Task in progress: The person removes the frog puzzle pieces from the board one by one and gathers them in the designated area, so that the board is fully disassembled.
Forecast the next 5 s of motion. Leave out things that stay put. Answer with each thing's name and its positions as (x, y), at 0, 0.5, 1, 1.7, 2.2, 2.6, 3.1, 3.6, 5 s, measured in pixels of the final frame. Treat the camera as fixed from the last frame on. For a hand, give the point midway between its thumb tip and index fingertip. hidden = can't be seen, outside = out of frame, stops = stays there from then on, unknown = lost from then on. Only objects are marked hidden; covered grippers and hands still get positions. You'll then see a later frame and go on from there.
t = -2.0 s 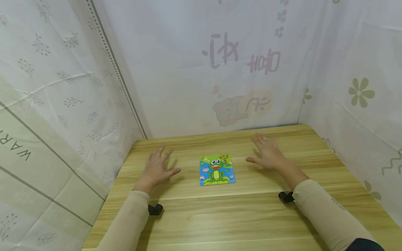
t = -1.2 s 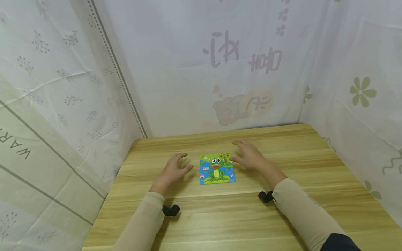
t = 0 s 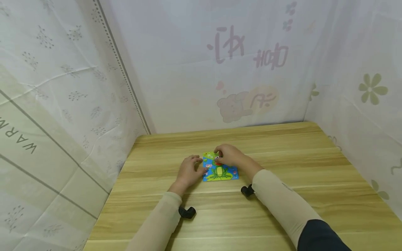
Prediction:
green and blue corner puzzle piece: (208, 157) (208, 157) (208, 157) (208, 157) (208, 157) (209, 156) (209, 156) (211, 156) (237, 152)
right hand: (210, 158) (207, 159) (207, 159) (207, 158) (208, 156) (208, 156) (209, 155) (210, 155) (236, 150)

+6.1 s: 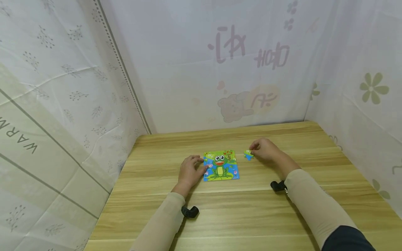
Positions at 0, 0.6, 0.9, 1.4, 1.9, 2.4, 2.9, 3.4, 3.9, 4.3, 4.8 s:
right hand: (247, 153) (247, 153) (248, 153) (247, 153) (241, 150) (229, 151) (220, 154) (218, 156) stops

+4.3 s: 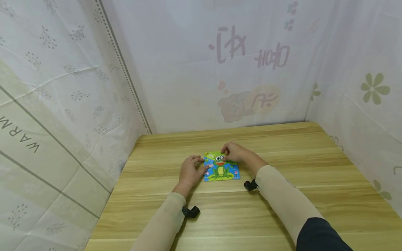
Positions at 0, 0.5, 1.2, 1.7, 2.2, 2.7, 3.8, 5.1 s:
frog eyes puzzle piece: (220, 157) (220, 156) (219, 156) (220, 156) (220, 156) (220, 156) (222, 155) (245, 153)
right hand: (218, 158) (218, 158) (218, 157) (219, 156) (219, 155) (219, 154) (221, 154) (247, 152)

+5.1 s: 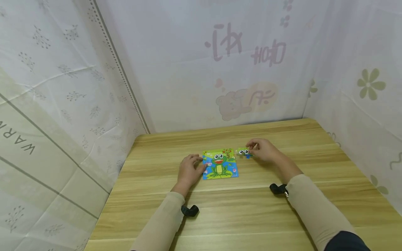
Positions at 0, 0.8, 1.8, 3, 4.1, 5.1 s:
frog eyes puzzle piece: (243, 151) (260, 152) (263, 154) (263, 153) hidden (267, 153)
left hand: (201, 164) (201, 164) (201, 164) (201, 163) (214, 162) (220, 165)
right hand: (245, 150) (262, 151) (265, 153) (265, 151) (231, 152) (226, 155)

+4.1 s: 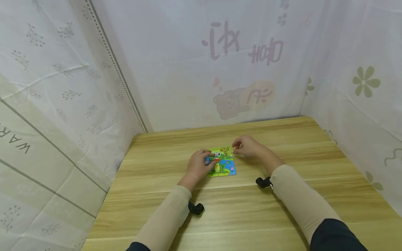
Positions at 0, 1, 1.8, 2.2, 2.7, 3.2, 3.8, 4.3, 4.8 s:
green corner puzzle piece with brown cattails: (227, 152) (226, 152) (226, 151) (225, 150) (225, 152) (225, 152) (226, 152) (232, 152) (244, 150)
right hand: (229, 150) (224, 153) (224, 153) (222, 152) (223, 155) (224, 155) (226, 155) (234, 154) (243, 152)

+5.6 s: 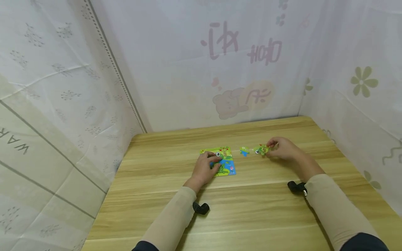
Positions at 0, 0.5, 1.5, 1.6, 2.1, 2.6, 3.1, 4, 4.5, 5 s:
green corner puzzle piece with brown cattails: (263, 149) (273, 150) stops
left hand: (218, 163) (218, 163) (218, 163) (218, 163) (217, 163) (209, 161) (199, 162) (198, 165) stops
right hand: (263, 151) (273, 152) (275, 152) (275, 152) (275, 152) (275, 151) (260, 144) (214, 153) (208, 161) (206, 162)

